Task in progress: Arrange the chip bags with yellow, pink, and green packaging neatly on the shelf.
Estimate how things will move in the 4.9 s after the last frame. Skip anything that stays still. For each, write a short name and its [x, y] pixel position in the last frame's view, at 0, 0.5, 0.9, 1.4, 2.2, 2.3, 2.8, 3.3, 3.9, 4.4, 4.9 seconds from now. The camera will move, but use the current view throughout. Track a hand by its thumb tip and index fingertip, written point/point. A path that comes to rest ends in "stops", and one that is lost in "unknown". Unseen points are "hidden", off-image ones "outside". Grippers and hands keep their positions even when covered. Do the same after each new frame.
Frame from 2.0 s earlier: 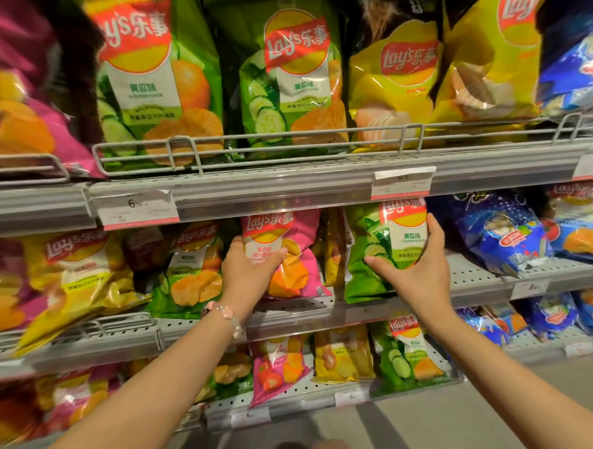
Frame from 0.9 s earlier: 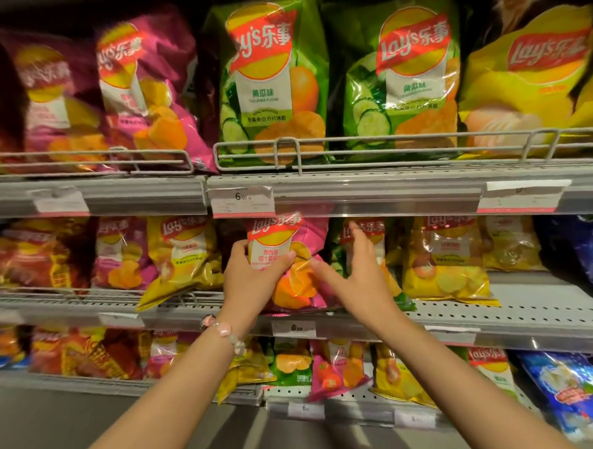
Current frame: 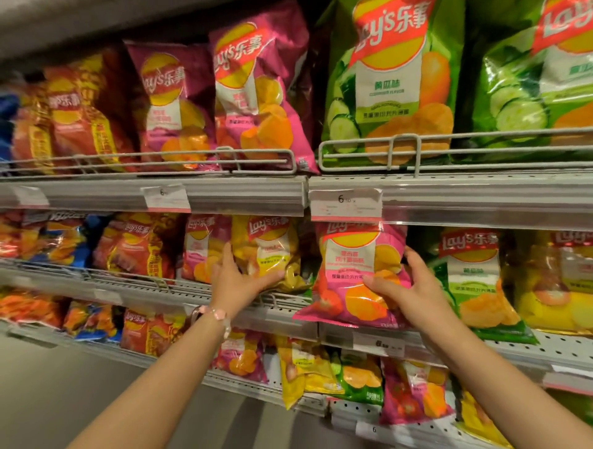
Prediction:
pink Lay's tomato chip bag: [359, 271] [354, 262] [324, 250] [285, 248] [292, 246] [294, 246] [272, 260] stops
yellow Lay's classic chip bag: [269, 250] [250, 252] [184, 267] [183, 277] [215, 281] [218, 280] [310, 279] [459, 290] outside outside outside
left hand: [286, 273]/[231, 240] [249, 262]/[218, 235] [177, 294]/[170, 260] [168, 307]/[164, 269] [204, 316]/[189, 271] [207, 316]/[192, 270] [301, 320]/[277, 261] [495, 340]/[423, 256] [526, 247]/outside [498, 208]/[586, 152] [494, 209]/[586, 150]
right hand: [362, 280]/[379, 251] [350, 261]/[382, 234] [318, 245]/[336, 244] [277, 253]/[306, 237] [280, 264]/[301, 249] [288, 256]/[306, 243] [300, 284]/[337, 252] [467, 287]/[492, 264] outside outside outside

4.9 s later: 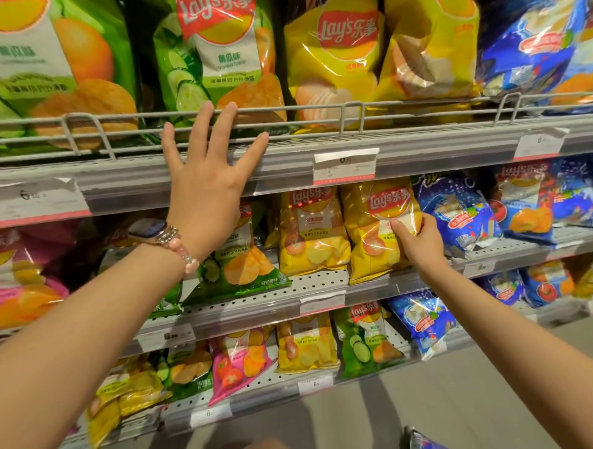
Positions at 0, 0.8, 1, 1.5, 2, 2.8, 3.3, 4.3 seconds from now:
green Lay's cucumber chip bag: [365, 335] [365, 335] [365, 335] [356, 334] [352, 341] [308, 354] [264, 353] [267, 344]
pink Lay's tomato chip bag: [240, 361] [240, 361] [240, 361] [240, 361] [240, 361] [241, 356] [182, 370] [193, 381]
left hand: [212, 184]/[255, 128] [267, 332]/[272, 259] [260, 330]/[266, 259] [260, 326]/[267, 258] [250, 361]/[270, 321] [241, 354]/[227, 350] [178, 360]/[161, 352] [197, 389]/[182, 373]
right hand: [393, 220]/[409, 216] [357, 324]/[353, 311] [351, 330]/[356, 313] [356, 338]/[373, 302] [349, 346]/[377, 308] [297, 369]/[326, 330] [250, 350]/[278, 326] [193, 366]/[205, 352]

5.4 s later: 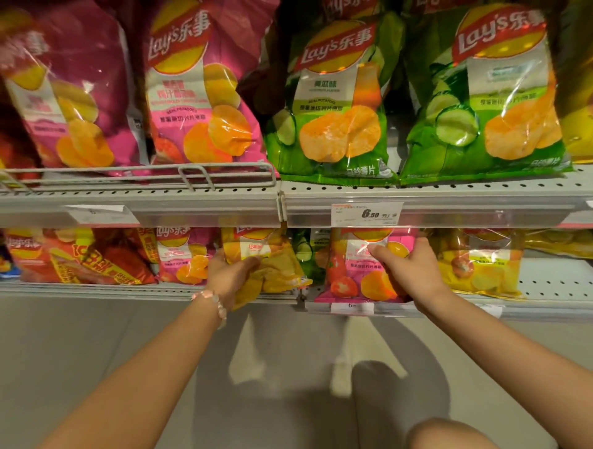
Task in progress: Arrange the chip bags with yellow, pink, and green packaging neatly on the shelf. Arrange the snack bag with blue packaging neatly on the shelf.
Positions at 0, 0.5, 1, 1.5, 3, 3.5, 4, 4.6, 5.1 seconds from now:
pink Lay's tomato chip bag: [369, 266] [285, 255] [269, 253] [262, 252] hidden hidden hidden hidden hidden
yellow Lay's classic chip bag: [261, 262] [190, 273] [206, 279] [331, 271] [572, 250] [567, 250] [574, 245] stops
left hand: [260, 258]/[247, 251] [190, 283]/[172, 265] [203, 293]/[186, 271] [327, 276]/[313, 253] outside outside outside outside outside
right hand: [369, 245]/[386, 236] [289, 235]/[303, 242] [266, 242]/[281, 236] [329, 251]/[351, 232] [576, 238]/outside [571, 244]/[582, 239] outside outside outside

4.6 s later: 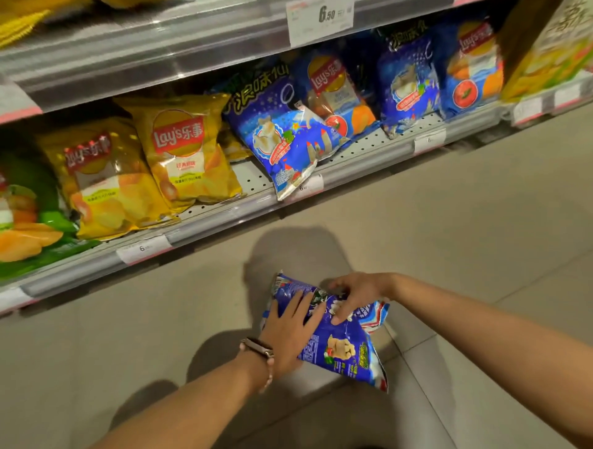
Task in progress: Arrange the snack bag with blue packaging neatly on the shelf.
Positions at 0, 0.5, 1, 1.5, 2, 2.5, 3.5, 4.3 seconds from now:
dark blue Lonely God snack bag: [326, 331] [301, 296] [237, 139] hidden hidden hidden hidden hidden
left hand: [308, 354]/[320, 296] [291, 329]/[290, 260] [228, 191]/[227, 142] unknown
right hand: [332, 319]/[330, 302] [302, 255]/[306, 279] [313, 175]/[276, 119] unknown

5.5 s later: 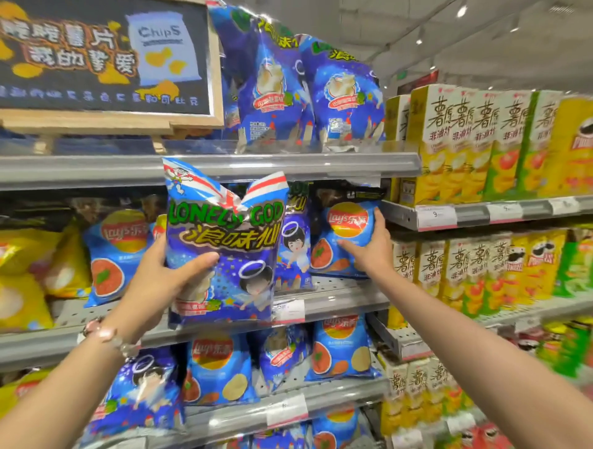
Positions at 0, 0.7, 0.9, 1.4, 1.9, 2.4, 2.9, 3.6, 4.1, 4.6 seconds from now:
dark blue Lonely God snack bag: [224, 245] [207, 255] [168, 261] outside outside outside [85, 292] [332, 234] [355, 224] [345, 228]
light blue Lay's chip bag: [345, 234] [357, 232] [328, 247] [158, 270] [78, 262] [94, 264] [92, 263] stops
left hand: [210, 256]/[202, 235] [198, 259]/[189, 244] [147, 271]/[144, 255] outside outside outside [29, 302]/[59, 275] [304, 257]/[285, 231] [306, 303]/[289, 231] [300, 300]/[287, 230]
right hand: [339, 242]/[376, 209] [363, 233]/[392, 198] [331, 251]/[361, 211] [159, 276]/[197, 227] [70, 267]/[120, 227] [78, 279]/[124, 238] [108, 283]/[158, 242] [334, 258]/[360, 222] [363, 247]/[388, 209] [353, 247]/[369, 209]

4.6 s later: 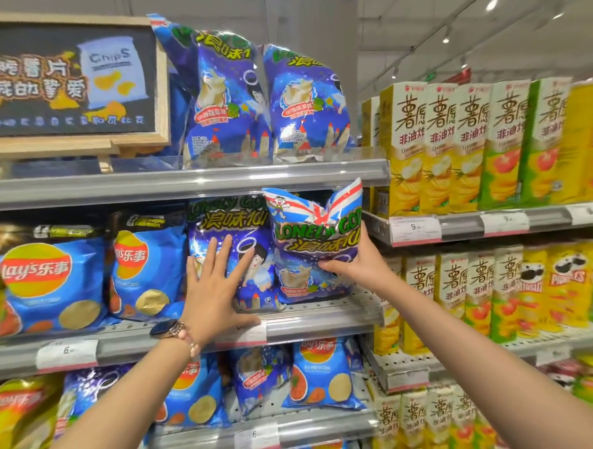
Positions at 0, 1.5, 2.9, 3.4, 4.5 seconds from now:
light blue Lay's chip bag: [322, 373] [322, 373] [322, 373] [322, 373] [292, 391]
left hand: [262, 320]/[247, 245] [295, 196]/[275, 198] [308, 294]/[288, 240] [257, 410]/[242, 391] outside/[245, 383]
right hand: [318, 264]/[339, 223] [335, 191]/[337, 198] [324, 272]/[356, 232] [323, 372]/[324, 352] [296, 400]/[319, 350]

